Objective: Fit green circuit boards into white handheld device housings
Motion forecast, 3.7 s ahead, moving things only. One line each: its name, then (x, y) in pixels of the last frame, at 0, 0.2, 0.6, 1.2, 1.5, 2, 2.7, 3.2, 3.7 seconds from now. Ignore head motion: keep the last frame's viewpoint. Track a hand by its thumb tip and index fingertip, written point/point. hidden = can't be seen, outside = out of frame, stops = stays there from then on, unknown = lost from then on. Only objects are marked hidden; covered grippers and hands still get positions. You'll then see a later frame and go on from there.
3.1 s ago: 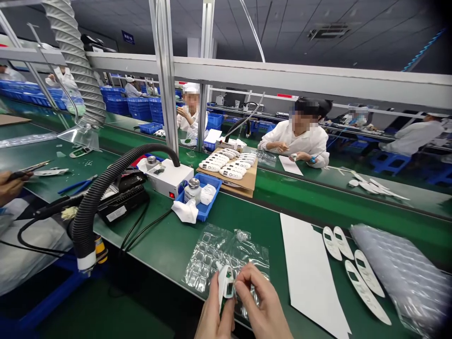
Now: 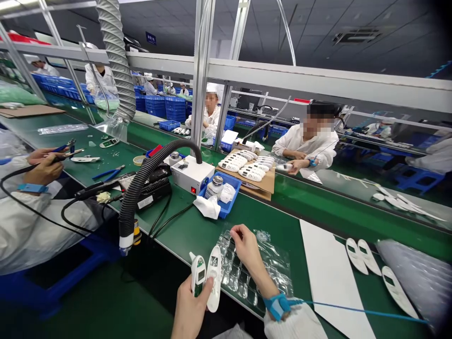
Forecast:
white housing with green circuit board: (198, 276) (197, 278) (202, 285) (204, 287) (202, 289) (169, 293) (121, 285) (123, 280) (139, 309)
white oval front cover: (214, 278) (213, 281) (222, 289) (228, 288) (225, 288) (180, 290) (123, 276) (128, 280) (161, 302)
left hand: (216, 274)/(211, 286) (215, 276)/(211, 285) (222, 283)/(218, 286) (224, 284)/(219, 285) (223, 286)/(219, 289) (180, 284)/(181, 281) (113, 265)/(132, 274) (116, 261)/(133, 272) (136, 288)/(152, 287)
right hand: (233, 230)/(232, 235) (235, 229)/(234, 235) (227, 258)/(227, 267) (231, 261)/(230, 269) (229, 269)/(232, 270) (186, 278)/(183, 288) (138, 256)/(132, 275) (144, 257)/(135, 275) (183, 286)/(162, 300)

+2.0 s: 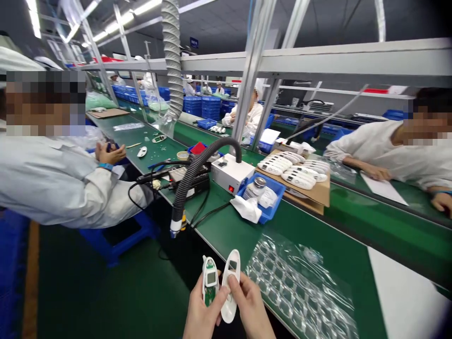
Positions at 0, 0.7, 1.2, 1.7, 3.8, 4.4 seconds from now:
white housing with green circuit board: (210, 282) (169, 261) (171, 258) (184, 287) outside outside
white oval front cover: (230, 285) (169, 253) (174, 259) (212, 289) hidden hidden
left hand: (222, 278)/(219, 275) (164, 243)/(177, 255) (166, 240)/(178, 253) (182, 268)/(194, 272) outside (435, 337)/outside
right hand: (228, 274)/(223, 283) (184, 240)/(177, 256) (188, 243)/(179, 256) (225, 281)/(204, 287) outside outside

